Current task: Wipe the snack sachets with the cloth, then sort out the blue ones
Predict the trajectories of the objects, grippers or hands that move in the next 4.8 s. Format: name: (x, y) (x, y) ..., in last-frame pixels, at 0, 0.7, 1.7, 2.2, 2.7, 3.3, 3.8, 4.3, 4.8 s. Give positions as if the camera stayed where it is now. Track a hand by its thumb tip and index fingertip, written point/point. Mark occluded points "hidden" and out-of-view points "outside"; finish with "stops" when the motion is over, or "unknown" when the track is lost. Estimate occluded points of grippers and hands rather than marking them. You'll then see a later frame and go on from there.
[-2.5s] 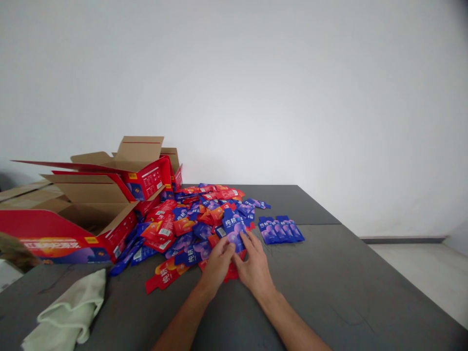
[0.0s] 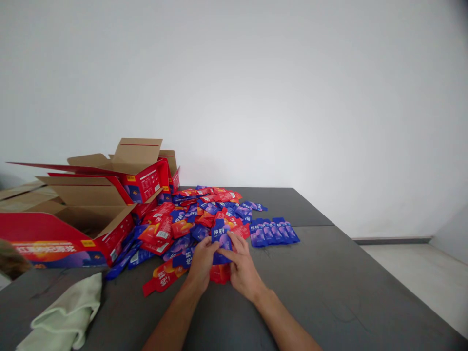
blue snack sachet: (222, 243) (221, 256) (230, 247) (233, 251) (234, 248) (224, 249) (231, 242) (275, 231) (285, 228)
left hand: (222, 241)/(221, 240) (215, 235)/(215, 241) (225, 240)/(220, 232) unknown
right hand: (234, 263)/(216, 250) (229, 259)/(232, 264) (239, 242)/(238, 262) (233, 255)/(230, 247) (236, 249)/(233, 249) (232, 260)/(223, 256) (231, 260)/(235, 239) (271, 238)/(274, 227) (284, 233)/(288, 227)

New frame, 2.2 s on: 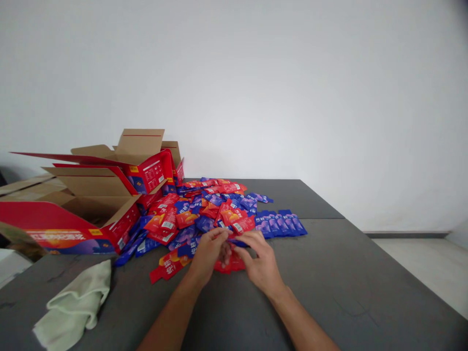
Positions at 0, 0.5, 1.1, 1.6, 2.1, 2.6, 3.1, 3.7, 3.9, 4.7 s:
blue snack sachet: (238, 243) (239, 240) (229, 241) (236, 234) (283, 223) (293, 220) (290, 219) (284, 224) stops
right hand: (238, 247)/(234, 239) (241, 241)/(238, 241) (237, 252)/(227, 248) (236, 252)/(240, 231) (278, 231)/(281, 219) (291, 226)/(295, 219) (279, 226)/(281, 219) (234, 241)/(232, 231) (234, 242)/(232, 233) (235, 242)/(234, 229)

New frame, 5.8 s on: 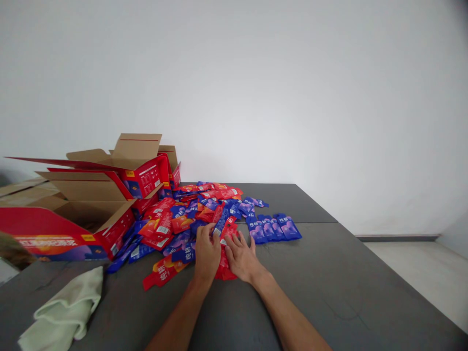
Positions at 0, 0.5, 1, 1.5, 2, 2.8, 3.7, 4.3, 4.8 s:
blue snack sachet: (222, 221) (224, 227) (233, 233) (235, 249) (238, 255) (229, 234) (272, 223) (283, 226) (276, 225)
left hand: (215, 230)/(216, 225) (219, 235)/(221, 229) (226, 236)/(225, 228) (232, 239)/(230, 245) (233, 246)/(229, 252) (225, 234)/(224, 241) (226, 234)/(228, 234) (227, 238)/(231, 239) (226, 242)/(230, 236)
right hand: (227, 248)/(224, 237) (233, 237)/(229, 230) (238, 236)/(236, 239) (239, 232)/(242, 245) (246, 230)/(243, 236) (237, 237)/(238, 239) (268, 230)/(274, 223) (278, 232)/(283, 226) (255, 223)/(258, 217)

